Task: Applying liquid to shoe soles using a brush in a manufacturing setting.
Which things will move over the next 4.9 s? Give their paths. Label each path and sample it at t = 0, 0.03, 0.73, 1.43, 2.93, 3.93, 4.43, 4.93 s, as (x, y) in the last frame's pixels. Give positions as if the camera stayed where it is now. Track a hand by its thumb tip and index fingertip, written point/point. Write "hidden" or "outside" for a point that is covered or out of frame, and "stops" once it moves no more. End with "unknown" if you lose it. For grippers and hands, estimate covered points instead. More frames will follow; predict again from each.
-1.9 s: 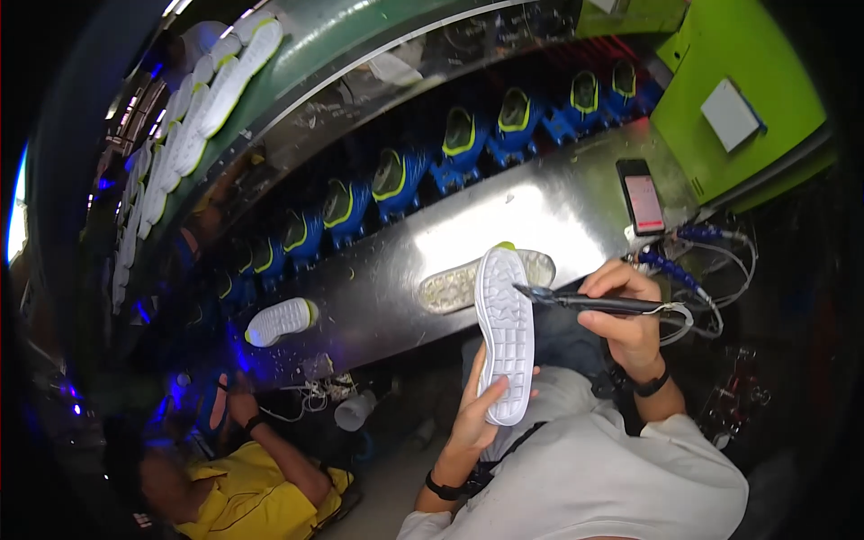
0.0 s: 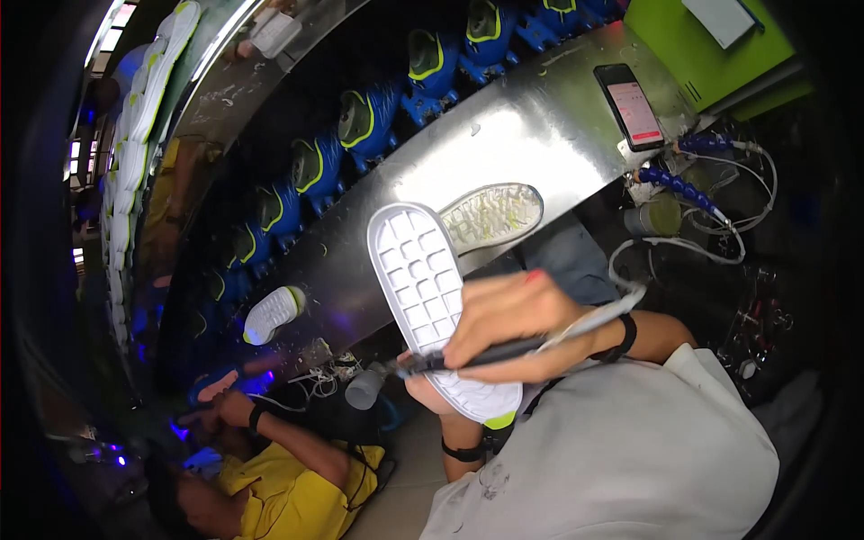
black glue brush with feed tube: (479, 355) (488, 334) (535, 409) (545, 304) (453, 394) (584, 382) (544, 379) (538, 347)
white sole with lime trim: (439, 310) (437, 312) (463, 260) (449, 278) (415, 255) hidden hidden hidden
left hand: (405, 353)/(428, 307) (405, 354)/(429, 308) (363, 296)/(450, 232) (373, 311)/(439, 247) (332, 318)/(398, 235) (495, 423)/(485, 368) (446, 336)/(426, 331) (389, 277)/(368, 265)
right hand: (462, 343)/(455, 334) (468, 332)/(464, 318) (540, 403)/(526, 397) (555, 333)/(562, 298) (466, 326)/(458, 305) (600, 406)/(594, 407) (587, 426)/(563, 401) (555, 365)/(536, 375)

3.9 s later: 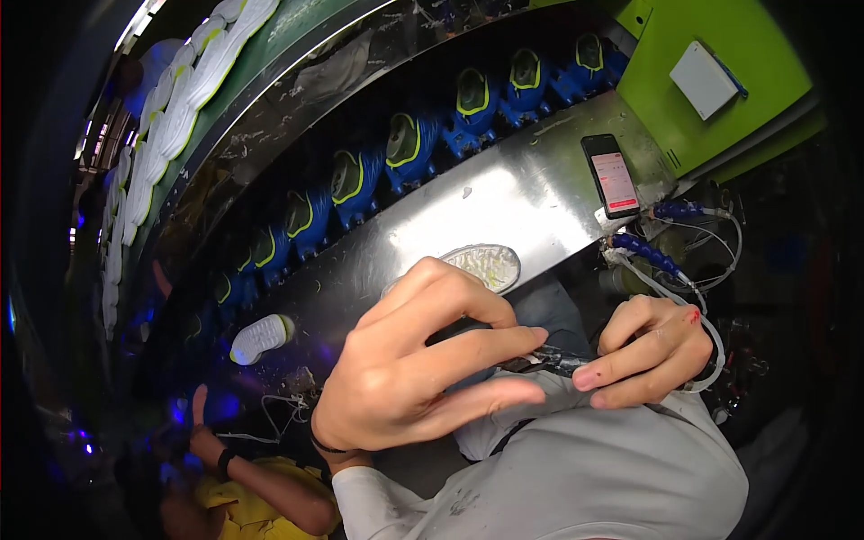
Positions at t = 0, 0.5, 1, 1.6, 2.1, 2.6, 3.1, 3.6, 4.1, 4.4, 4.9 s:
black glue brush with feed tube: (594, 370) (556, 378) (549, 353) (549, 312) (587, 309) (576, 287) (425, 364) (463, 449) (490, 487) (496, 351) (446, 379)
white sole with lime trim: (229, 51) (229, 51) (229, 51) (229, 51) (195, 46) (462, 315) (428, 377) (387, 353) (382, 365) (412, 367) (421, 381)
left hand: (530, 395)/(529, 340) (476, 336)/(466, 325) (398, 304)/(379, 290) (415, 310)/(402, 304) (214, 85)/(205, 97) (470, 361)/(482, 317) (403, 407)/(448, 380) (357, 382)/(409, 337) (354, 394)/(400, 367) (378, 385)/(419, 340) (383, 411)/(416, 366)
right hand: (608, 391)/(604, 390) (594, 418)/(574, 395) (562, 371)/(548, 376) (549, 331)/(541, 309) (593, 325)/(596, 296) (582, 298)/(582, 274) (430, 379)/(416, 359) (447, 451)/(431, 444) (498, 489)/(481, 490) (486, 363)/(485, 340) (437, 408)/(426, 395)

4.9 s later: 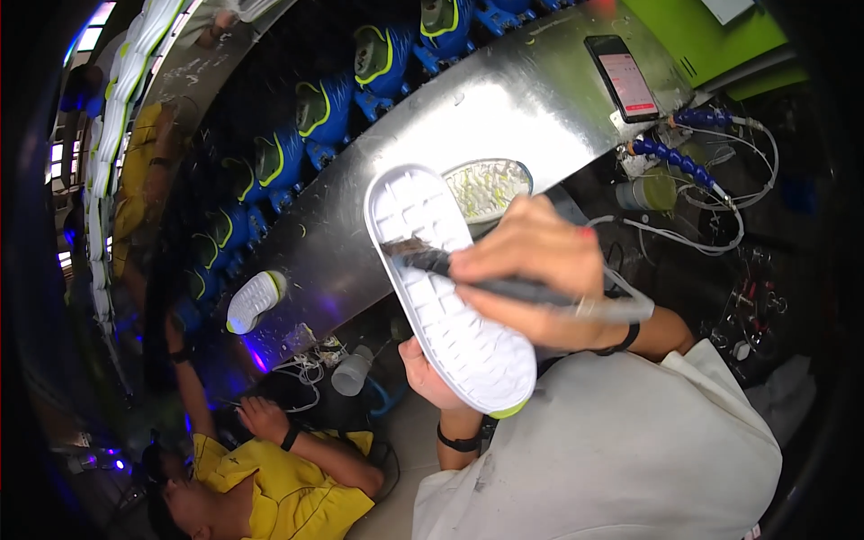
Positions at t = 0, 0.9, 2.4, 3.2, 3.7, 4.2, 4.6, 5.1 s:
black glue brush with feed tube: (486, 279) (566, 366) (608, 193) (488, 235) (475, 398) (499, 433) (478, 254) (430, 401)
white sole with lime trim: (447, 292) (487, 283) hidden hidden hidden hidden hidden hidden
white sole with lime trim: hidden hidden outside (454, 301) (389, 270) (344, 269) (435, 288) (396, 291)
left hand: (401, 337)/(437, 277) (349, 323)/(435, 261) outside/(169, 11) (416, 351)/(465, 310) (356, 317)/(410, 259) (313, 327)/(365, 288) (396, 332)/(446, 271) (363, 343)/(408, 273)
right hand: (476, 321)/(463, 302) (563, 382)/(547, 372) (627, 207)/(611, 170) (477, 241)/(471, 210) (464, 410)/(443, 405) (515, 445)/(501, 454) (471, 266)/(465, 238) (425, 403)/(414, 394)

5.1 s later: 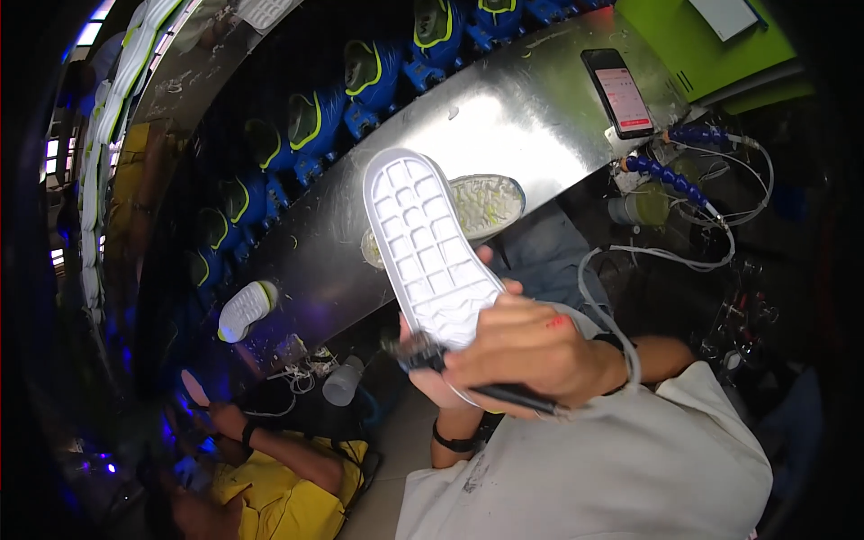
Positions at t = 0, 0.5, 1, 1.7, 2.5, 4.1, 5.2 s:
black glue brush with feed tube: (475, 382) (532, 413) (494, 456) (498, 435) (638, 257) (475, 423) (427, 372)
white sole with lime trim: (432, 270) (465, 271) (519, 282) (367, 367) hidden hidden hidden
white sole with lime trim: hidden hidden hidden hidden hidden (415, 266) (398, 359)
left hand: (392, 326)/(444, 253) (372, 290)/(454, 229) (354, 359)/(408, 325) (318, 365)/(370, 317) unknown
right hand: (468, 385)/(460, 374) (532, 418)/(516, 414) (493, 464)/(477, 452) (491, 432)/(471, 427) (643, 271)/(641, 244) (476, 420)/(455, 416) (415, 379)/(400, 374)

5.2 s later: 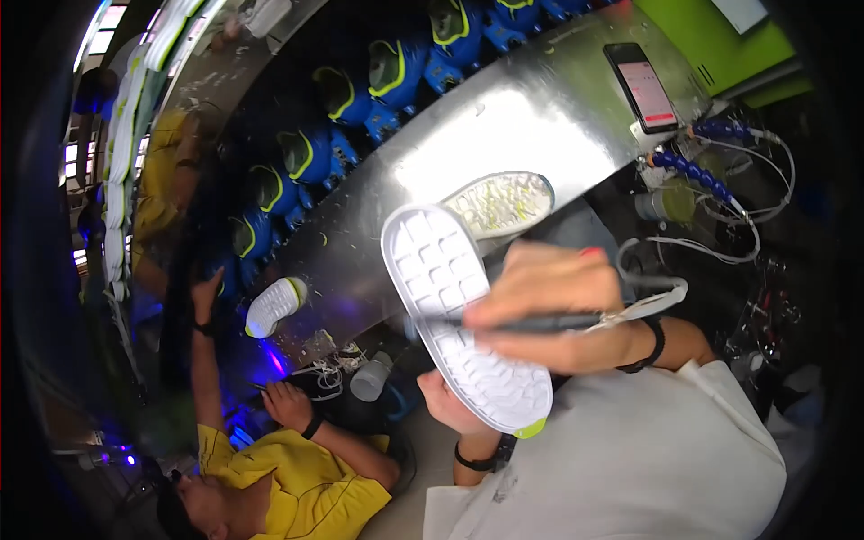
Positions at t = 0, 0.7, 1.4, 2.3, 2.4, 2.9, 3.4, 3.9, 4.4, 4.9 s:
black glue brush with feed tube: (506, 324) (612, 420) (527, 424) (681, 241) (680, 240) (634, 247) (450, 336) (507, 392) (579, 399) (449, 341)
white sole with lime trim: (463, 319) (543, 284) (494, 274) hidden hidden hidden hidden hidden hidden hidden
white sole with lime trim: hidden hidden hidden outside outside (469, 190) (464, 309) (472, 243) (401, 287) (462, 316)
left hand: (424, 368)/(458, 314) (405, 312)/(497, 256) (376, 328)/(457, 263) outside outside (480, 255)/(479, 205) (436, 361)/(478, 327) (418, 291)/(488, 253) (398, 345)/(437, 302) (427, 353)/(456, 306)
right hand: (490, 333)/(480, 324) (609, 421)/(595, 421) (529, 437)/(507, 414) (695, 261)/(692, 222) (692, 257)/(688, 219) (641, 269)/(643, 236) (451, 332)/(438, 318) (511, 393)/(501, 388) (582, 416)/(582, 404) (452, 336)/(436, 322)

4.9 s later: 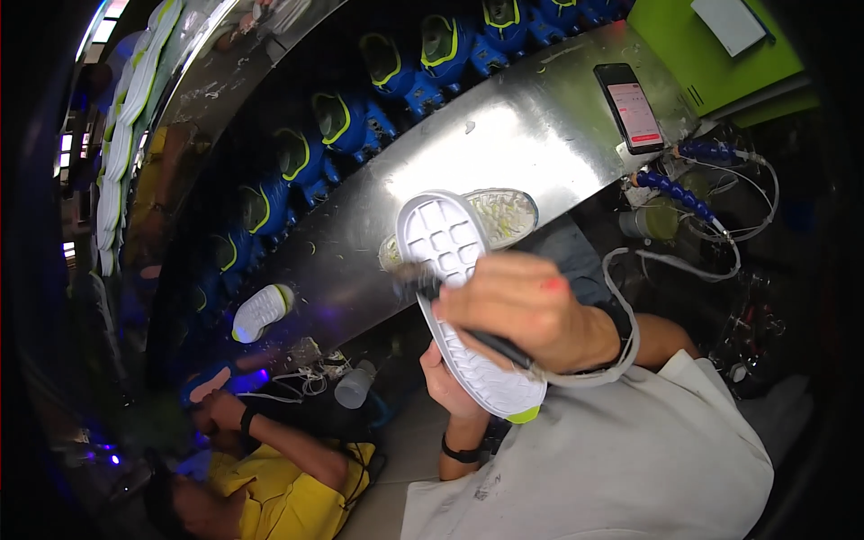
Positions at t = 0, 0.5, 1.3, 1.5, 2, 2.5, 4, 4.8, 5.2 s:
black glue brush with feed tube: (466, 320) (539, 347) (536, 428) (526, 311) (645, 301) (613, 246) (486, 423) (435, 412) (528, 430)
white sole with lime trim: (466, 308) (461, 268) (533, 252) (447, 224) outside hidden hidden hidden hidden
white sole with lime trim: outside outside outside outside outside (227, 71) (500, 309) (422, 341) (436, 299)
left hand: (429, 345)/(458, 299) (378, 305)/(447, 236) (348, 322)/(438, 250) (356, 286)/(423, 211) outside (246, 169)/(230, 181) (410, 315)/(472, 305) (388, 388)/(414, 330) (370, 340)/(420, 275)
right hand: (467, 317)/(455, 299) (522, 376)/(519, 353) (540, 424)/(527, 402) (507, 311)/(502, 288) (608, 335)/(621, 294) (621, 263)/(622, 229) (494, 436)/(479, 434) (443, 409)/(428, 402) (507, 453)/(493, 444)

